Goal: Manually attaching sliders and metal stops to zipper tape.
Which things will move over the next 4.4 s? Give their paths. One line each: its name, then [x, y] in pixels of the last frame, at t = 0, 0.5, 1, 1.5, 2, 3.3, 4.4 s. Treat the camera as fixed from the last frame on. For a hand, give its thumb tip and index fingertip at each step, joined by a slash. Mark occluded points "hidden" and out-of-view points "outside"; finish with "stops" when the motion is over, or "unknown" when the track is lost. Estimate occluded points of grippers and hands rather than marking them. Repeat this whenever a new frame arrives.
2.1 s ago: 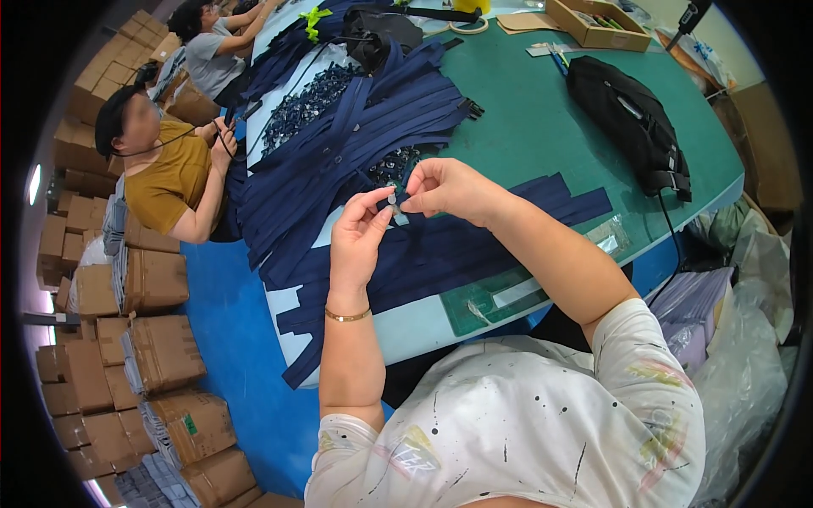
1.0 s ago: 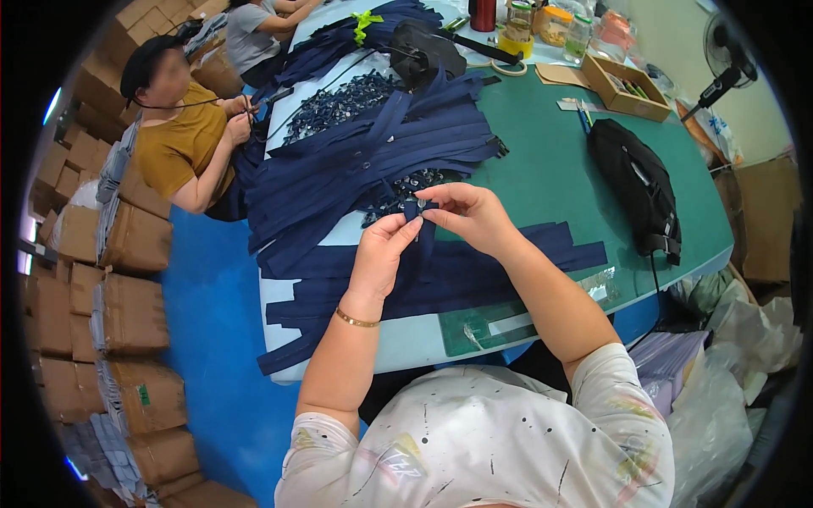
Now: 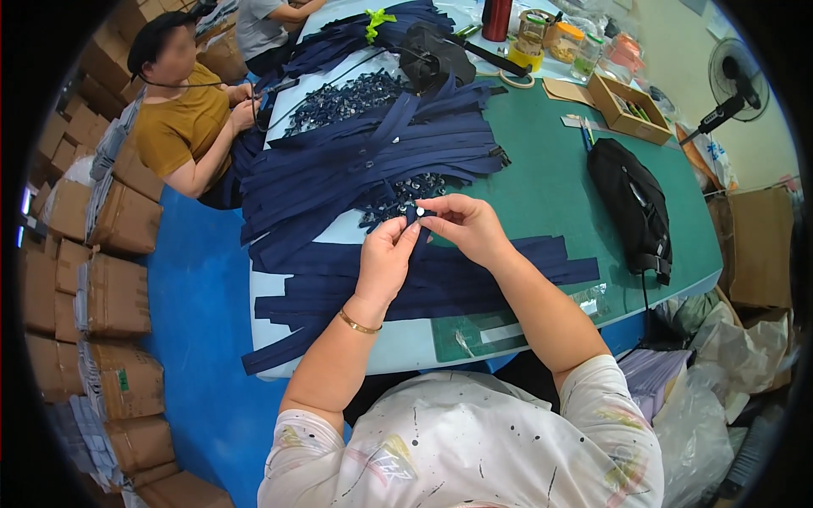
left hand: [416, 224]/[424, 229] [416, 222]/[420, 226] [416, 226]/[417, 233] [416, 227]/[423, 226] [419, 223]/[427, 213] [418, 226]/[414, 223] [410, 216]/[414, 192]

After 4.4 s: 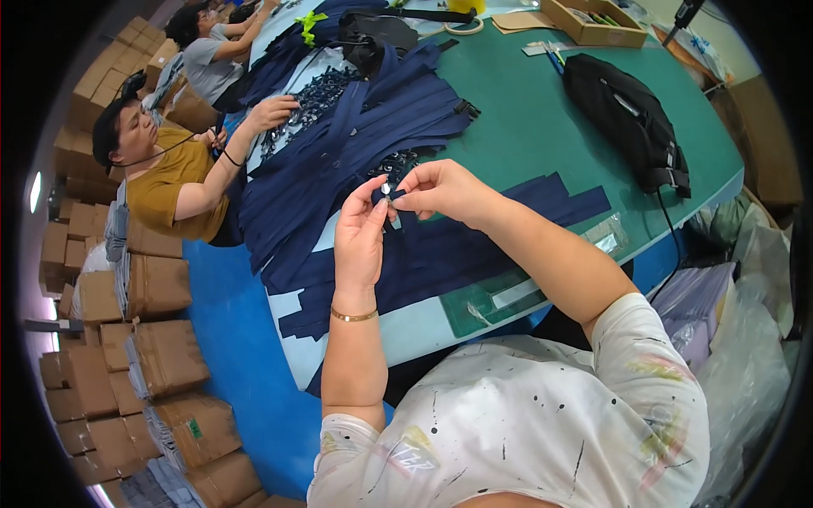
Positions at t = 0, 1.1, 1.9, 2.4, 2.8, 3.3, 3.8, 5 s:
navy zipper tape: [393, 230] [394, 231] [411, 217] [417, 214] [416, 214] [413, 223] stops
metal zipper slider: [385, 189] [391, 190] [399, 185] [406, 183] [405, 185] [404, 191] stops
left hand: [384, 202]/[383, 178] [387, 206]/[383, 179] [396, 204]/[406, 201] [406, 205]/[415, 206] [406, 205]/[415, 204] [408, 207]/[409, 219] [404, 209]/[413, 210] [399, 208]/[405, 203]
right hand: [397, 200]/[400, 198] [400, 204]/[402, 196] [407, 199]/[400, 181] [409, 188]/[408, 180] [410, 187]/[409, 181] [408, 199]/[414, 195] [416, 192]/[414, 185] [405, 197]/[405, 192]

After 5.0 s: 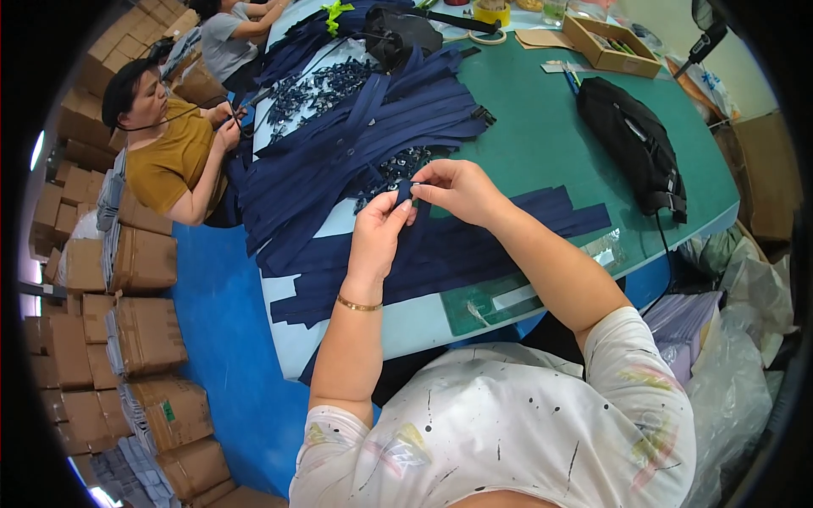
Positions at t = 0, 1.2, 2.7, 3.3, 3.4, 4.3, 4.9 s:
left hand: [409, 202]/[416, 198] [409, 199]/[412, 198] [412, 205]/[413, 215] [412, 207]/[413, 213] [413, 206]/[414, 215] [412, 206]/[413, 207] [405, 203]/[409, 204]

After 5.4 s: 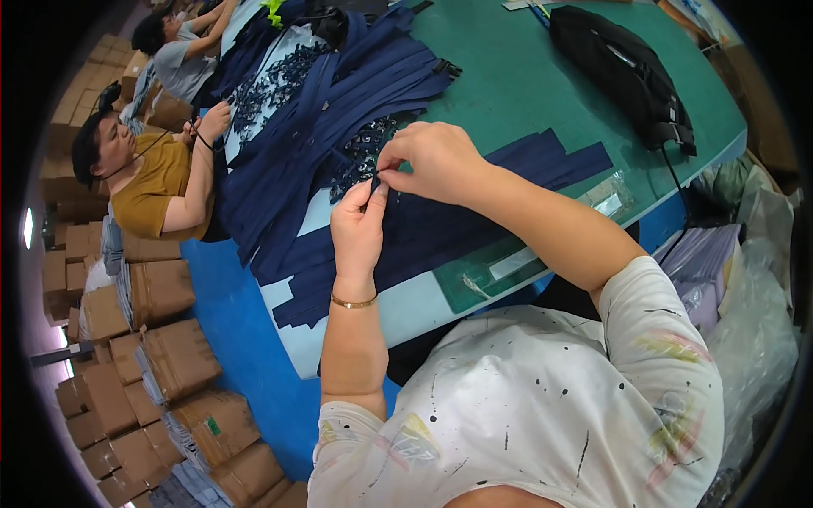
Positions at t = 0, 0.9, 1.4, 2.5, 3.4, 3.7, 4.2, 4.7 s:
left hand: [381, 186]/[383, 196] [381, 186]/[386, 179] [377, 188]/[385, 181] [367, 194]/[368, 185] [371, 187]/[369, 175] [373, 188]/[370, 182] [367, 190]/[376, 178] [372, 187]/[372, 172]
right hand: [391, 173]/[391, 167] [389, 179]/[387, 171] [385, 176]/[380, 167] [387, 172]/[384, 163] [388, 155]/[384, 152] [381, 171]/[381, 171] [376, 171]/[376, 181] [385, 158]/[372, 152]

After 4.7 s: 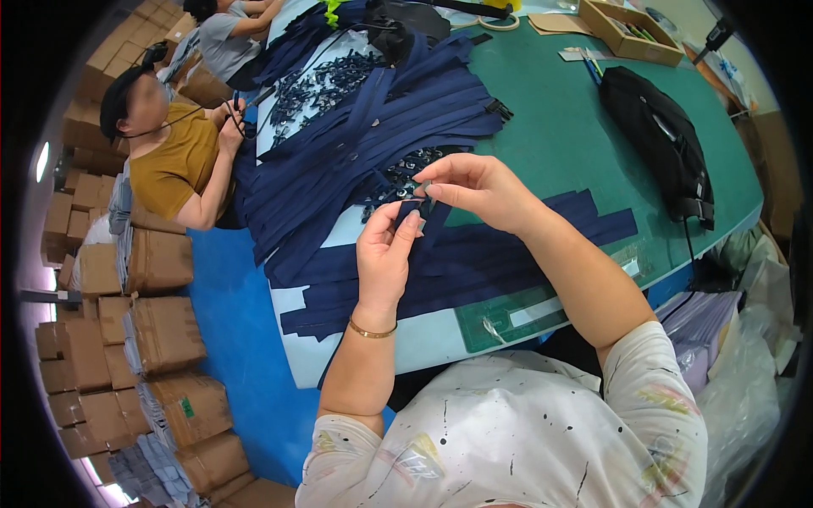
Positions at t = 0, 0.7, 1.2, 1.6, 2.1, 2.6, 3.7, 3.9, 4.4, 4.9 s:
navy zipper tape: [433, 225] [422, 238] [418, 235] [411, 235] [410, 240] [412, 239] [425, 227] stops
metal zipper slider: [423, 193] [419, 203] [398, 195] [400, 196] [403, 201] [407, 202] [414, 195] [415, 193] [416, 197] [418, 201]
left hand: [413, 216]/[414, 201] [413, 217]/[413, 208] [399, 210]/[385, 175] [397, 207]/[397, 183] [400, 211]/[405, 188] [405, 213]/[406, 188] [406, 210]/[410, 205] [415, 209]/[418, 215] [420, 212]/[423, 215] [422, 215]/[423, 213]
right hand: [432, 191]/[419, 182] [428, 208]/[410, 195] [430, 214]/[430, 194] [412, 212]/[413, 211] [416, 210]/[422, 214] [418, 211]/[423, 214] [425, 204]/[413, 189] [426, 203]/[414, 187] [429, 202]/[419, 188] [428, 203]/[424, 192]

